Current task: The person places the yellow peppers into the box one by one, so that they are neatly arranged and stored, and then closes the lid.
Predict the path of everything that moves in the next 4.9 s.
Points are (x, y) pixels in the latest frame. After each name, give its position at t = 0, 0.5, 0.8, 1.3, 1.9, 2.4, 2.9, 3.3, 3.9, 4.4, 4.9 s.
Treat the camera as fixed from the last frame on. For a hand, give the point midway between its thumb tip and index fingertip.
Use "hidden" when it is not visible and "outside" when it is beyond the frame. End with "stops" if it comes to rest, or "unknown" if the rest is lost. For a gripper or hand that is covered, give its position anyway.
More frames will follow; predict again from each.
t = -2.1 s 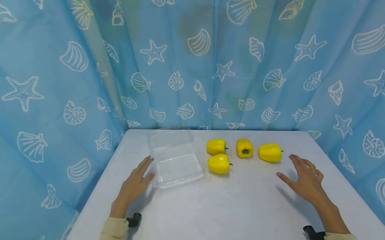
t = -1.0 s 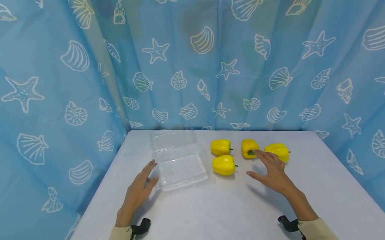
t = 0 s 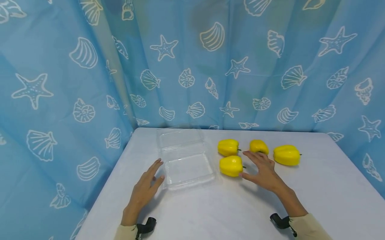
yellow bell pepper: (231, 166) (231, 166) (231, 165) (235, 161) (232, 156) (224, 153) (213, 152) (207, 152) (197, 153) (190, 155) (183, 156)
right hand: (242, 161) (238, 162) (238, 162) (242, 158) (239, 152) (230, 150) (220, 148) (214, 149) (203, 150) (197, 151) (190, 152)

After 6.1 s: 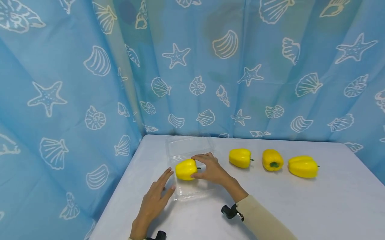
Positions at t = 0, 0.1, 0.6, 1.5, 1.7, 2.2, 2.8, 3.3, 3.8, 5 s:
right hand: (194, 165) (194, 165) (193, 165) (209, 161) (216, 160) (232, 158) (245, 159) (255, 159) (267, 160) (301, 161)

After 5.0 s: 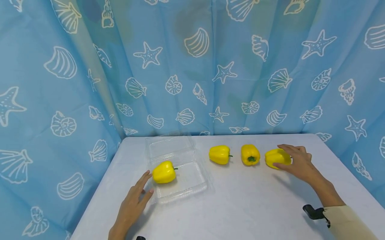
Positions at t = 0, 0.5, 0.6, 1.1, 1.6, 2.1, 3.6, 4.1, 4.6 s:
yellow bell pepper: (277, 158) (277, 158) (277, 158) (278, 159) (276, 156) (270, 153) (232, 150) (214, 151) (203, 153)
right hand: (275, 154) (280, 155) (280, 155) (281, 156) (279, 153) (274, 150) (238, 147) (220, 149) (208, 150)

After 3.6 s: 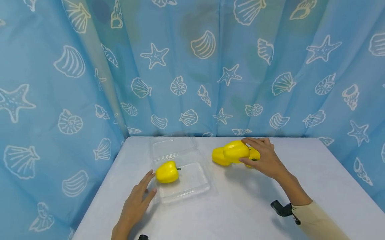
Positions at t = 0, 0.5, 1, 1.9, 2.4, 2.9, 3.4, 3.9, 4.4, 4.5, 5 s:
yellow bell pepper: (236, 151) (218, 152) (207, 154) (194, 159) (192, 161) (191, 164) stops
right hand: (242, 149) (224, 150) (212, 151) (199, 155) (197, 157) (196, 160) (196, 161) (196, 161) (201, 158) (203, 156) (218, 153)

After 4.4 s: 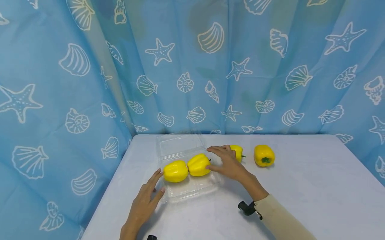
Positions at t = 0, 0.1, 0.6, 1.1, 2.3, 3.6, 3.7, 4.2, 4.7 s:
right hand: (209, 157) (211, 155) (227, 152) (239, 152) (262, 151) stops

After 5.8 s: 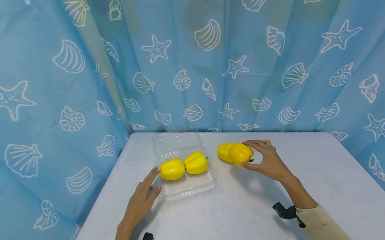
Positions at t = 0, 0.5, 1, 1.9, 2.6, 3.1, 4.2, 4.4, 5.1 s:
orange-yellow bell pepper: (241, 155) (227, 156) (217, 159) (195, 164) (180, 173) (176, 177) (175, 181) stops
right hand: (242, 152) (230, 154) (220, 157) (200, 162) (186, 170) (182, 174) (180, 179) (179, 179) (183, 177)

